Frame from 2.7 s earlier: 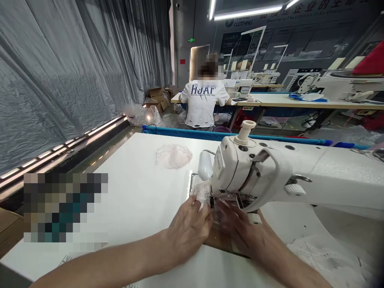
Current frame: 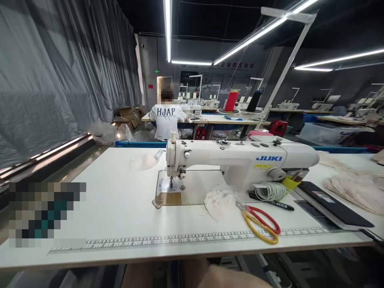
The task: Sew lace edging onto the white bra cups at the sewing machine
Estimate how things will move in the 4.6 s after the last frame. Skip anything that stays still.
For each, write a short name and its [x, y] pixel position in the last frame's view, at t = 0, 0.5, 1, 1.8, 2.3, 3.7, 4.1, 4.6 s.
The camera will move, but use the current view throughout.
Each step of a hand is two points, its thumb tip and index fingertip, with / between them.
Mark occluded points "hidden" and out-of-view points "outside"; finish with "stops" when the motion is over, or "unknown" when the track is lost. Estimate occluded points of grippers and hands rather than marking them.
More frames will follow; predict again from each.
white lace bra cup: [220, 205] [220, 203] outside outside outside outside outside outside
right hand: outside [211, 191]/[207, 198] outside outside outside outside outside outside

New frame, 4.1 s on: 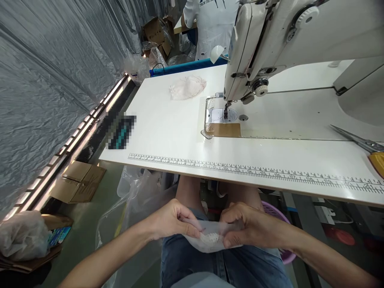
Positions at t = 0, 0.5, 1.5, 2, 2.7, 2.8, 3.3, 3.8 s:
white lace bra cup: [210, 238] [209, 235] [211, 231] [209, 229] [211, 230] [209, 230] [208, 229] [205, 228]
white lace bra cup: [211, 240] [208, 237] [208, 234] [208, 231] [214, 232] [212, 232] [211, 231] [206, 230]
left hand: [205, 239]/[205, 232] [207, 233]/[202, 230] [207, 229]/[203, 226] [206, 226]/[201, 224] [212, 236]/[212, 227] [212, 235]/[213, 225] [208, 232]/[207, 225] [202, 227]/[200, 223]
right hand: [221, 244]/[222, 246] [220, 241]/[221, 243] [223, 230]/[223, 235] [220, 234]/[220, 234] [220, 238]/[222, 238] [216, 238]/[221, 237] [215, 236]/[220, 238] [219, 235]/[223, 239]

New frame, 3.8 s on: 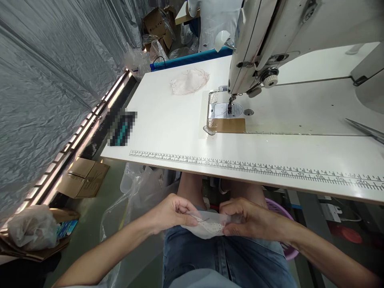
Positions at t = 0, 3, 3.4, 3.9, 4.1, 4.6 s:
white lace bra cup: [208, 226] [240, 151] [232, 151] [232, 151] [231, 150] [233, 160]
white lace bra cup: [208, 227] [343, 121] stops
left hand: [204, 225]/[202, 220] [221, 159]/[219, 165] [226, 167]/[223, 172] [222, 169]/[226, 171] [222, 169]/[227, 170] [238, 174]/[229, 168]
right hand: [222, 233]/[226, 236] [260, 160]/[260, 167] [246, 157]/[248, 168] [246, 157]/[245, 165] [242, 157]/[239, 165] [238, 153]/[243, 167]

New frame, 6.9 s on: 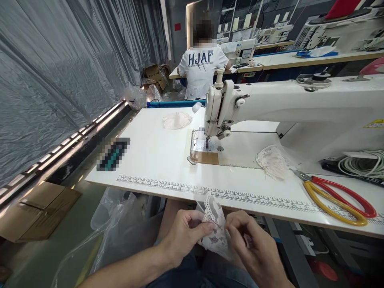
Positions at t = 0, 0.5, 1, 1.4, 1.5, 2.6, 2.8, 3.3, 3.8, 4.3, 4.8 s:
white lace bra cup: [215, 228] [214, 234] [238, 266] [220, 266] [223, 250] [221, 253] [224, 269] [228, 144] [213, 168] stops
left hand: [219, 224]/[218, 230] [219, 221]/[216, 230] [244, 274]/[245, 280] [236, 251]/[220, 256] [230, 238]/[207, 245] [225, 252]/[220, 252] [230, 282]/[229, 280] [208, 141]/[207, 148] [206, 177]/[206, 181] [204, 184]/[206, 185] [204, 185]/[202, 189]
right hand: [230, 224]/[230, 233] [221, 230]/[223, 241] unknown

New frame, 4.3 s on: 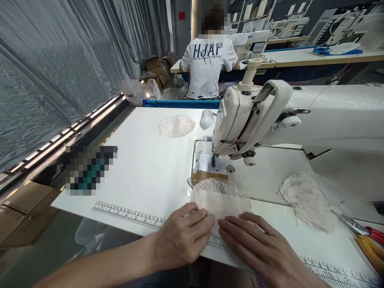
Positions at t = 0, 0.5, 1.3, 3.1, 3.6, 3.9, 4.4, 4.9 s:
white lace bra cup: [220, 205] [219, 206] [218, 207] [212, 160] [209, 156] [215, 161] [214, 161] [210, 156]
left hand: [210, 229]/[211, 229] [209, 233]/[206, 237] [208, 234]/[206, 239] [217, 185]/[216, 166] [212, 177]/[212, 167] [204, 171]/[204, 176] [203, 172]/[203, 179] [200, 164]/[202, 168]
right hand: [242, 249]/[218, 234] [243, 247]/[219, 232] [236, 246]/[219, 241] [231, 164]/[225, 167] unknown

